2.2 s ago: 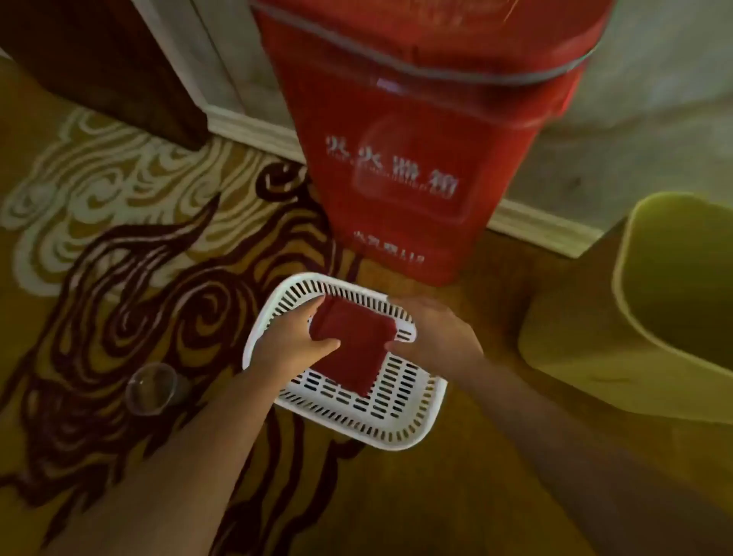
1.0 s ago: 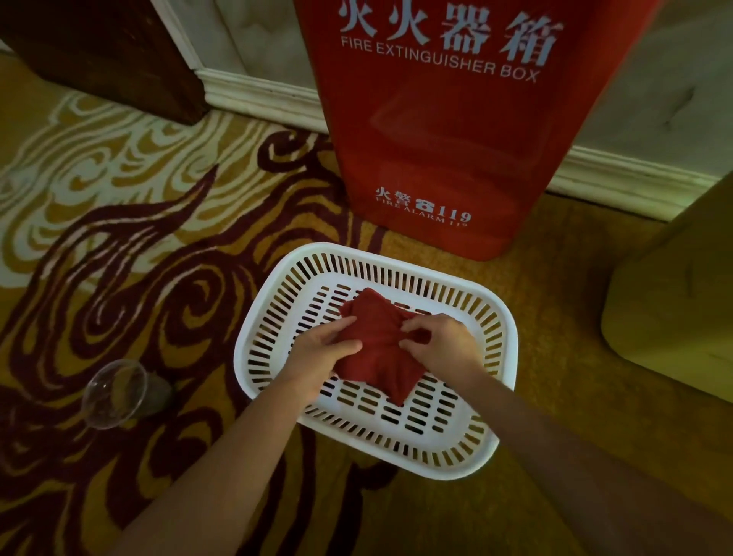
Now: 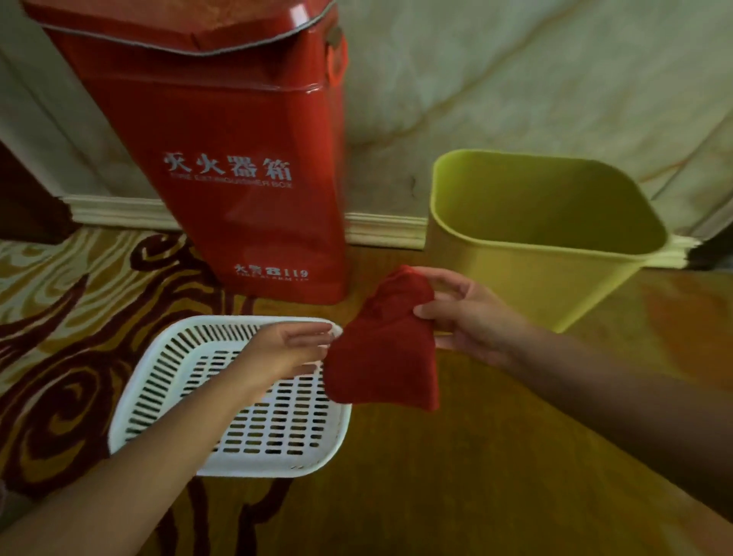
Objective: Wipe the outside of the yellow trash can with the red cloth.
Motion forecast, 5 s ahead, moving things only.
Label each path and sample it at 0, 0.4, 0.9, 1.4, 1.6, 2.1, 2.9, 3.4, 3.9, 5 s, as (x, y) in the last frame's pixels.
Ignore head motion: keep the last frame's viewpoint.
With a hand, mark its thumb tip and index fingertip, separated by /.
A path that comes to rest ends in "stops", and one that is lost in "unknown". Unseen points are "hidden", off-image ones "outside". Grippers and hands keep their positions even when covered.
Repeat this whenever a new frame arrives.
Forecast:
red cloth: (387, 344) (509, 352) (664, 323) (554, 247) (555, 274) (540, 236) (509, 316) (512, 288) (551, 262) (572, 304)
yellow trash can: (536, 235) (536, 235) (486, 281) (469, 286) (456, 280) (465, 280) (413, 259) (419, 248) (447, 252) (488, 229)
left hand: (328, 351)/(337, 323) (515, 251)/(540, 219) (542, 212)/(547, 206) (476, 223)/(488, 202) (456, 212)/(470, 190) (481, 209)/(494, 190) (513, 175)/(513, 179) (477, 190)/(477, 197) (567, 182)/(573, 190) (587, 179)/(554, 183)
right hand: (411, 320)/(400, 278) (528, 333)/(529, 293) (702, 302)/(713, 255) (517, 218)/(537, 171) (530, 244)/(548, 211) (524, 195)/(543, 175) (527, 292)/(523, 275) (520, 253)/(527, 232) (525, 253)/(580, 210) (582, 272)/(595, 260)

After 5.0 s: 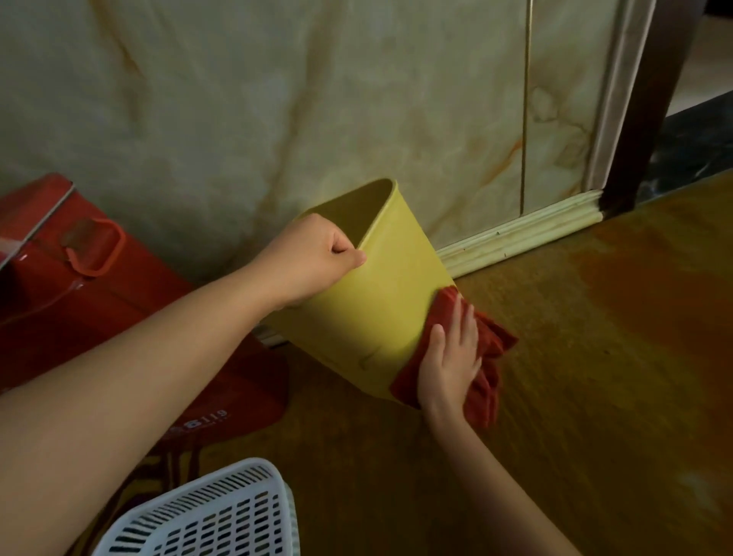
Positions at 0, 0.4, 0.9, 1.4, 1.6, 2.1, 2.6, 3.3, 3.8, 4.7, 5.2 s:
red cloth: (451, 355) (436, 305) (399, 289) (391, 269) (418, 305) (374, 287) (384, 326) (406, 319) (371, 312) (370, 318) (448, 332)
yellow trash can: (366, 292) (345, 316) (317, 315) (328, 302) (321, 294) (327, 286) (339, 285) (332, 323) (328, 337) (334, 362) (362, 335)
left hand: (368, 249)/(330, 272) (343, 325)/(356, 297) (285, 366)/(294, 300) (308, 286)/(322, 252) (305, 268)/(316, 238) (334, 252)/(352, 234) (346, 255)/(334, 282) (313, 336)/(308, 352) (292, 274)/(307, 268) (297, 258)/(301, 263) (303, 265)/(315, 256)
right hand: (441, 320)/(460, 291) (443, 277)/(437, 246) (387, 266)/(386, 239) (352, 263)/(371, 215) (395, 292)/(420, 263) (342, 279)/(354, 236) (355, 311)/(378, 271) (392, 298)/(401, 266) (352, 325)/(344, 274) (353, 330)/(365, 260) (444, 298)/(448, 273)

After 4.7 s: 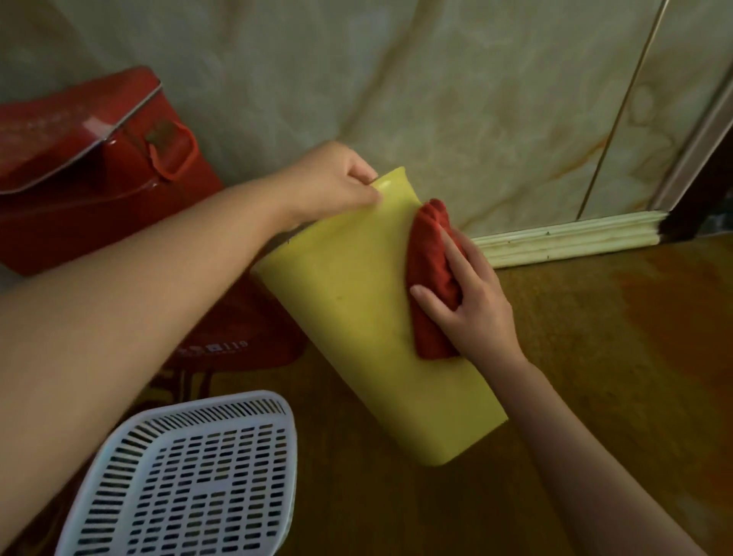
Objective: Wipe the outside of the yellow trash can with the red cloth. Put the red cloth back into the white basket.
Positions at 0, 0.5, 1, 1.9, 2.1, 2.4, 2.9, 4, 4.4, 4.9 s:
red cloth: (434, 279) (501, 312) (501, 326) (454, 293) (479, 333) (513, 379) (487, 426) (397, 528) (281, 540) (183, 496)
yellow trash can: (380, 315) (412, 296) (395, 283) (369, 308) (377, 307) (404, 302) (409, 295) (442, 313) stops
left hand: (374, 204)/(373, 210) (380, 211)/(391, 207) (369, 196)/(375, 203) (369, 304)/(344, 302) (395, 273)/(374, 267) (485, 269)/(480, 258) (485, 270)/(488, 261) (326, 373)/(338, 334) (224, 500)/(249, 484) (155, 496)/(165, 471)
right hand: (413, 286)/(442, 220) (511, 276)/(511, 255) (450, 352)/(467, 302) (439, 302)/(447, 258) (464, 347)/(478, 303) (501, 401)/(521, 352) (475, 418)/(499, 380) (387, 514)/(392, 468) (271, 533)/(272, 474) (196, 476)/(171, 450)

